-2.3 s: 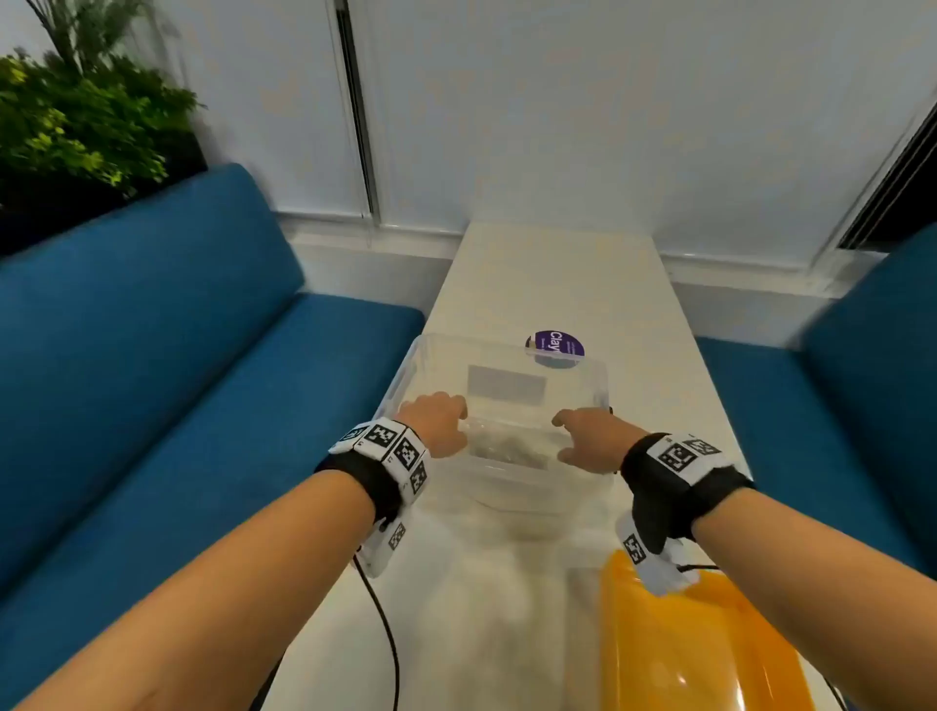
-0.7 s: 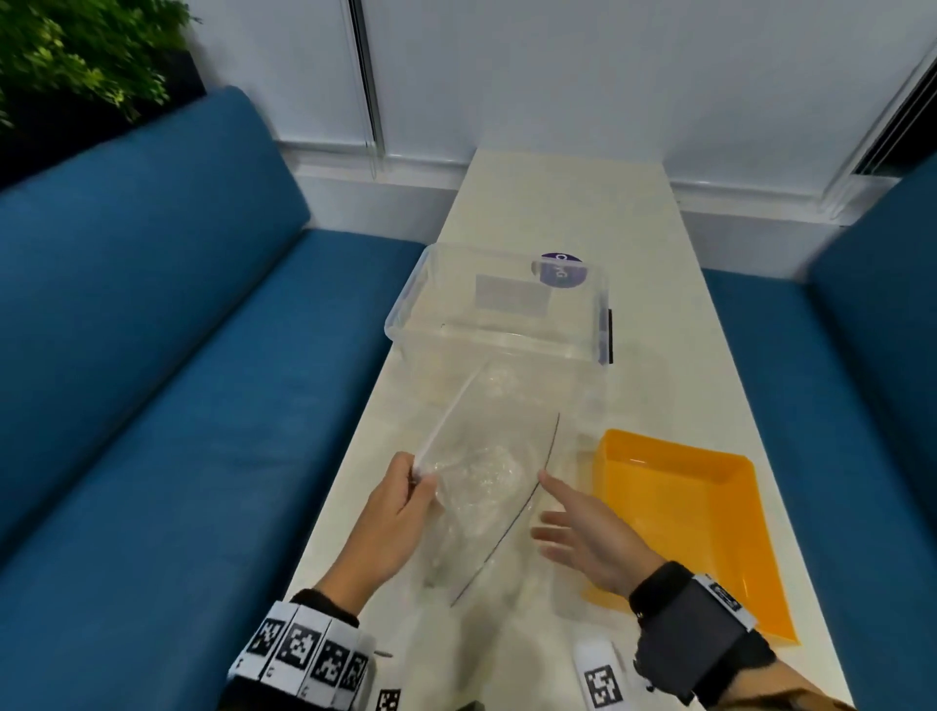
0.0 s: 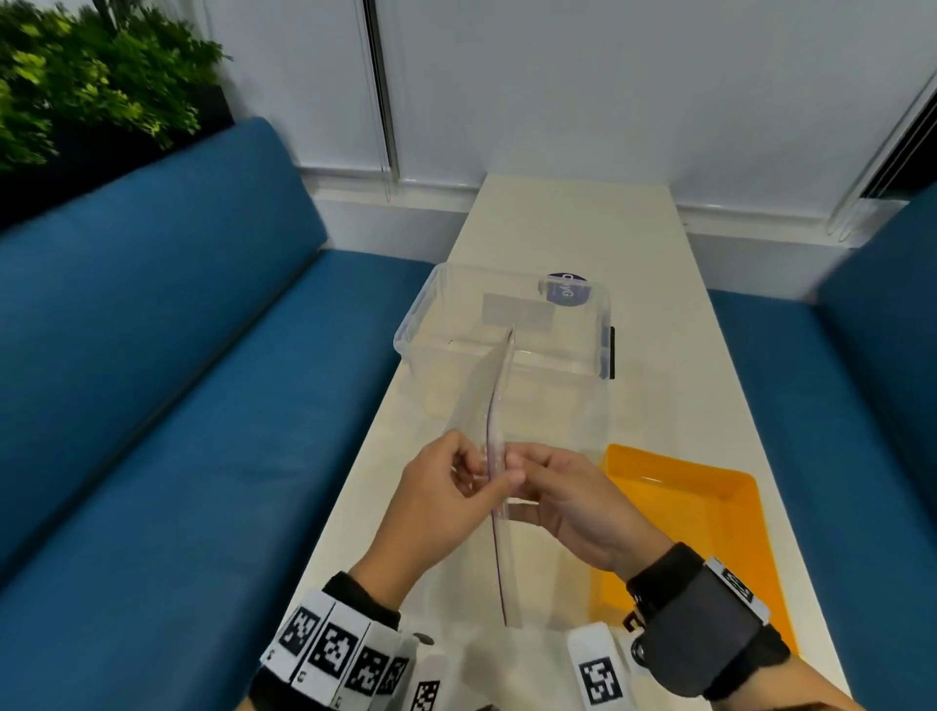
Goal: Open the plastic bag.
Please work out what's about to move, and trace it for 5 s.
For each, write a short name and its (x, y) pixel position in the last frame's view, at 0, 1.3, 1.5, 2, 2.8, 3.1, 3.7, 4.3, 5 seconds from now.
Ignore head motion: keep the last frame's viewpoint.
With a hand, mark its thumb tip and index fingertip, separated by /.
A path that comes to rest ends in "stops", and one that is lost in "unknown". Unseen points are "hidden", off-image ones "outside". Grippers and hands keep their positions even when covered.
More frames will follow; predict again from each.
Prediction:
clear zip plastic bag: (490, 476) (489, 489) (478, 476) (475, 491) (487, 491) (488, 512) (477, 510) (472, 497) (469, 510)
left hand: (520, 470)/(480, 476) (482, 477)/(477, 497) (400, 443)/(396, 461) (439, 468)/(463, 452) (460, 454)/(457, 394) (397, 414)/(410, 425) (399, 479)/(417, 486) (438, 479)/(410, 452) (392, 486)/(407, 481)
right hand: (506, 451)/(478, 455) (497, 485)/(498, 488) (547, 475)/(551, 484) (488, 467)/(493, 450) (470, 420)/(472, 402) (534, 516)/(524, 405) (567, 457)/(548, 453) (534, 482)/(553, 469) (550, 486)/(540, 478)

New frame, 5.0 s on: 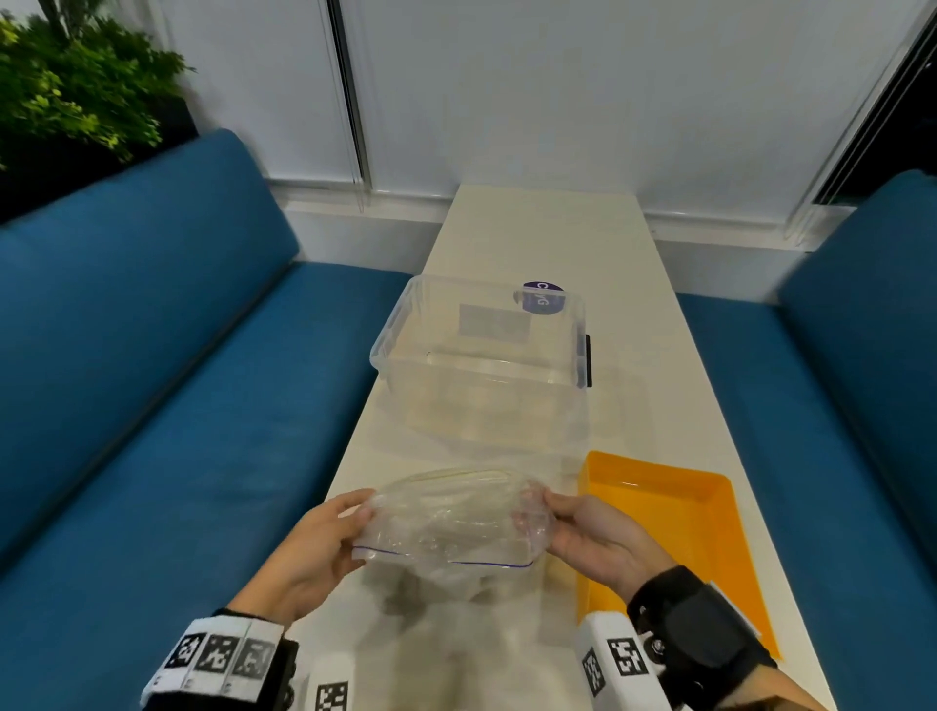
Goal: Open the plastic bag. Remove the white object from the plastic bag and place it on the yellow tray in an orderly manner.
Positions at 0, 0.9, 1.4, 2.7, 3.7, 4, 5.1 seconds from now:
clear zip plastic bag: (452, 528) (443, 534) (446, 520) (447, 550) (448, 556) stops
left hand: (372, 506)/(387, 500) (401, 538)/(389, 482) (366, 524)/(396, 491) (383, 567)/(396, 502) (438, 535)/(446, 516) (431, 594)/(443, 566) (458, 494)/(466, 477)
right hand: (532, 498)/(522, 490) (469, 513)/(486, 506) (517, 529)/(518, 457) (502, 568)/(497, 488) (476, 542)/(475, 501) (481, 549)/(475, 533) (481, 512)/(492, 494)

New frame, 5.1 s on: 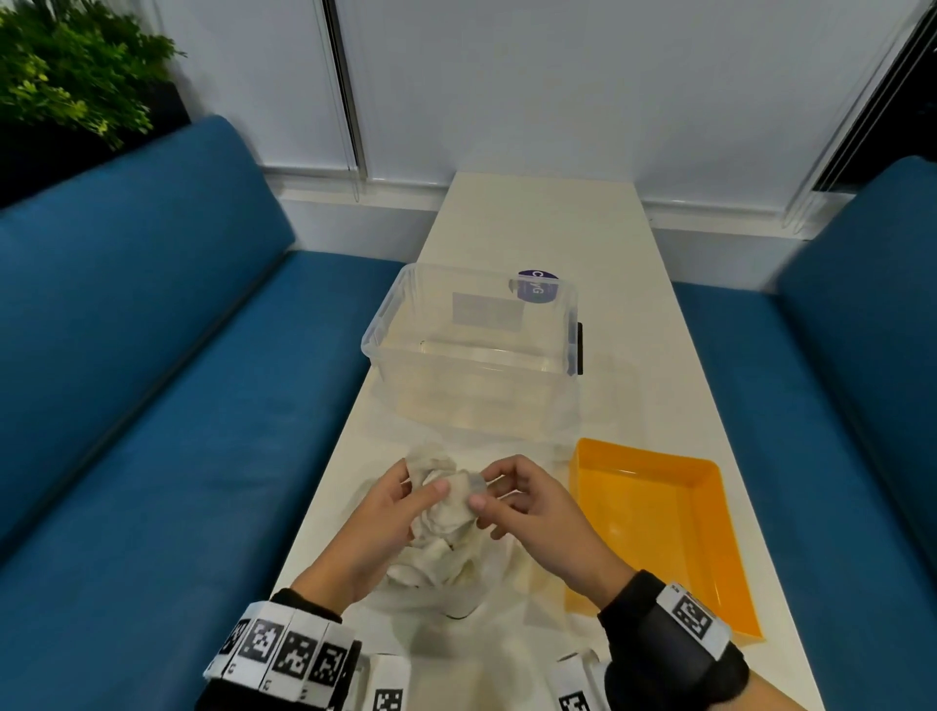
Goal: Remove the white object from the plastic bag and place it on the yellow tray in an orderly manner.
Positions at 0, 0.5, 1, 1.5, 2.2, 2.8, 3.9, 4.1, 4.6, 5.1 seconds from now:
bunch of white sachets: (439, 495) (457, 532) (437, 511) (425, 521) (442, 549) (450, 553) (497, 496) (503, 497) (442, 520) (456, 513)
white sachet: hidden hidden (502, 522) (621, 478) (590, 465) (590, 466) (604, 459) stops
white sachet: hidden hidden hidden hidden hidden hidden (554, 526) (555, 527) (640, 471) (624, 476)
left hand: (446, 480)/(454, 463) (475, 541)/(468, 493) (451, 512)/(462, 483) (443, 520)/(457, 493) (474, 575)/(466, 526) (479, 554)/(473, 523) (538, 527)/(525, 487) (542, 525)/(528, 491) (483, 534)/(463, 491) (504, 538)/(480, 499)
right hand: (468, 497)/(479, 480) (487, 512)/(500, 512) (492, 506)/(489, 510) (623, 465)/(624, 486) (602, 474)/(600, 473) (607, 472)/(611, 486) (543, 530)/(548, 509) (548, 526)/(558, 524) (643, 468)/(646, 476) (633, 479)/(626, 481)

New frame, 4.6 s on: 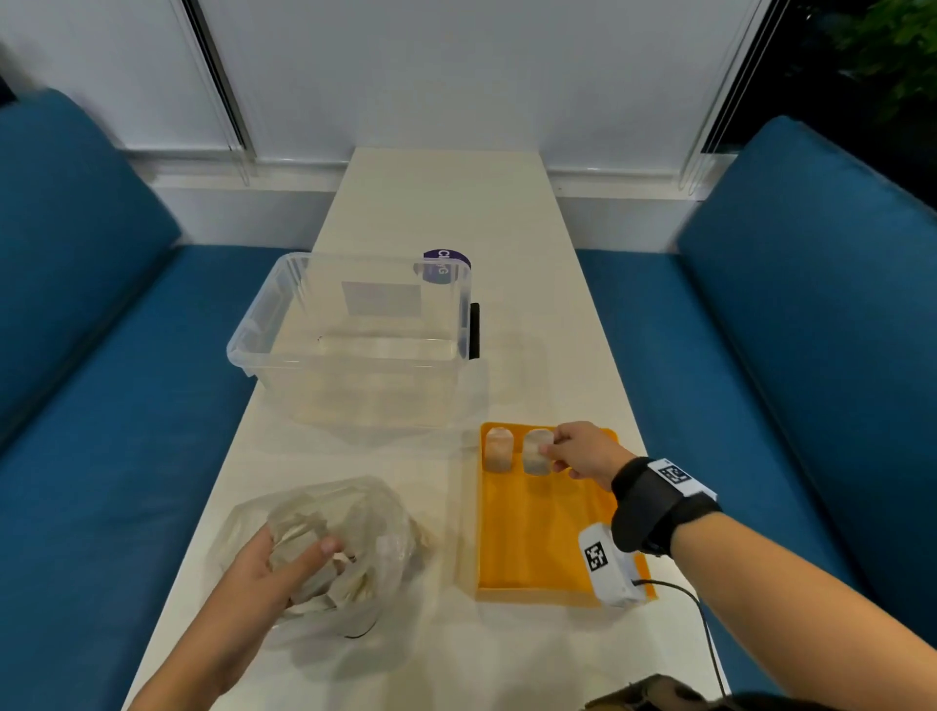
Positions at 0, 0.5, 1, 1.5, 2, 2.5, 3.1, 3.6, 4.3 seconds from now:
bunch of white sachets: (303, 548) (322, 536) (329, 544) (361, 545) (387, 554) (379, 546) (396, 537) (428, 535) (373, 558)
white sachet: hidden hidden hidden hidden hidden (408, 487) (435, 496) (503, 475) (558, 454)
left hand: (337, 561)/(341, 506) (362, 561)/(362, 510) (366, 567)/(366, 511) (384, 540)/(386, 517) (417, 549)/(423, 522) (403, 537)/(404, 515) (412, 516)/(425, 522) (457, 533)/(449, 527) (396, 545)/(392, 538)
right hand: (544, 445)/(546, 454) (539, 456)/(534, 458) (535, 465)/(536, 462) (520, 448)/(518, 447) (384, 513)/(381, 498) (416, 458)/(412, 475) (428, 498)/(434, 477) (506, 465)/(505, 460) (573, 445)/(567, 450)

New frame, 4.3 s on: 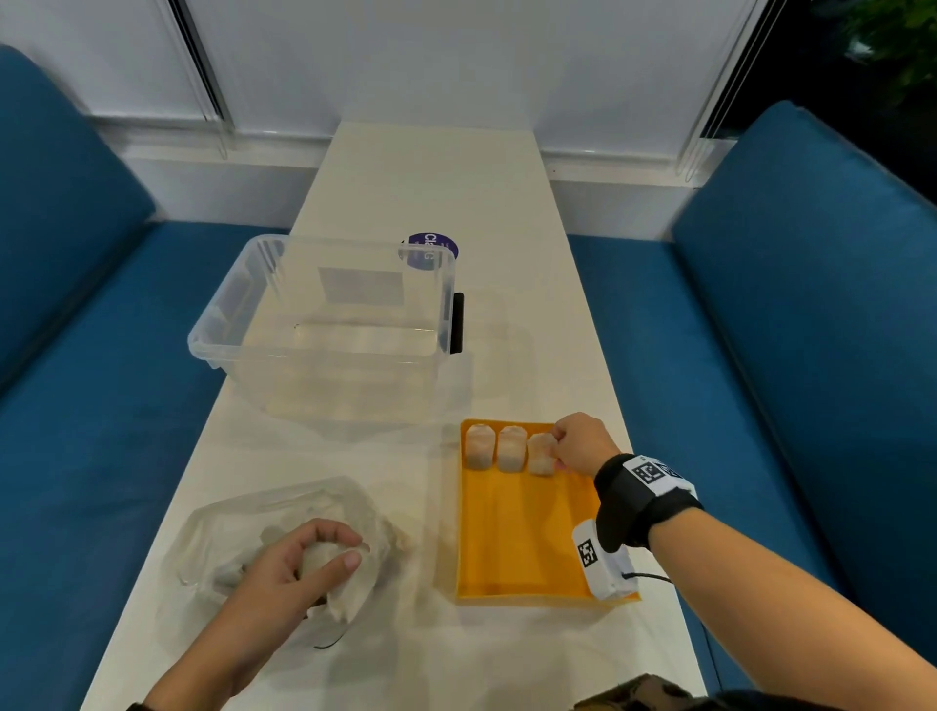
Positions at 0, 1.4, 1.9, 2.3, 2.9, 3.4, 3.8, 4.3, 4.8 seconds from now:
bunch of white sachets: (340, 572) (370, 524) (388, 529) (351, 523) (331, 559) (328, 559) (323, 561) (320, 561) (315, 566)
white sachet: hidden (396, 547) (431, 537) (564, 454) (574, 452) stops
left hand: (364, 556)/(360, 549) (401, 518)/(408, 509) (432, 545)/(432, 550) (377, 516)/(391, 516) (361, 545)/(374, 544) (361, 544)/(374, 544) (355, 548)/(371, 548) (352, 547)/(368, 546) (345, 550)/(362, 549)
right hand: (558, 445)/(551, 449) (397, 567)/(400, 540) (431, 531)/(444, 523) (566, 455)/(572, 452) (581, 438)/(577, 444) stops

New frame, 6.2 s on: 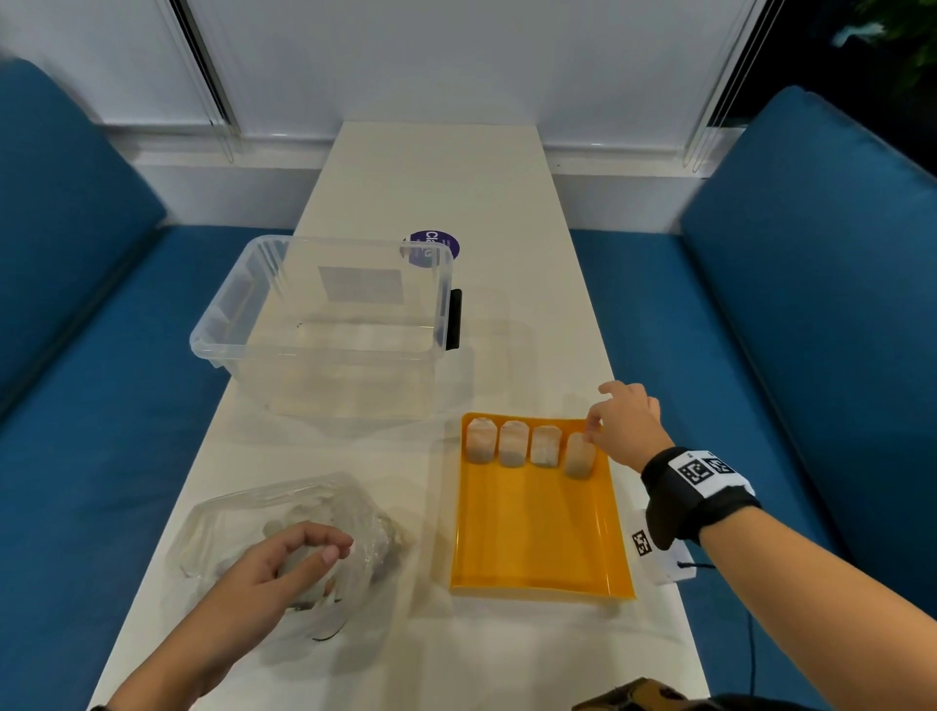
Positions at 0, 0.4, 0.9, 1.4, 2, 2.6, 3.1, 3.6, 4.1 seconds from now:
bunch of white sachets: (303, 563) (307, 563) (347, 523) (336, 540) (332, 519) (270, 540) (276, 540) (278, 550) (311, 530)
white sachet: hidden hidden hidden (347, 554) (332, 547) (467, 449) (477, 465) (474, 461) (465, 470)
left hand: (333, 548)/(352, 548) (336, 550)/(355, 545) (368, 549)/(355, 452) (335, 519)/(352, 463) (319, 512)/(361, 510) (270, 521)/(305, 519) (275, 524)/(307, 523) (285, 516)/(314, 529) (318, 538)/(337, 511)
right hand: (583, 422)/(582, 426) (582, 408)/(586, 407) (405, 475)/(412, 473) (346, 512)/(357, 519) (339, 520)/(354, 518) (468, 433)/(474, 435) (479, 459)/(487, 455) (482, 450)/(486, 446) (438, 433)/(442, 438)

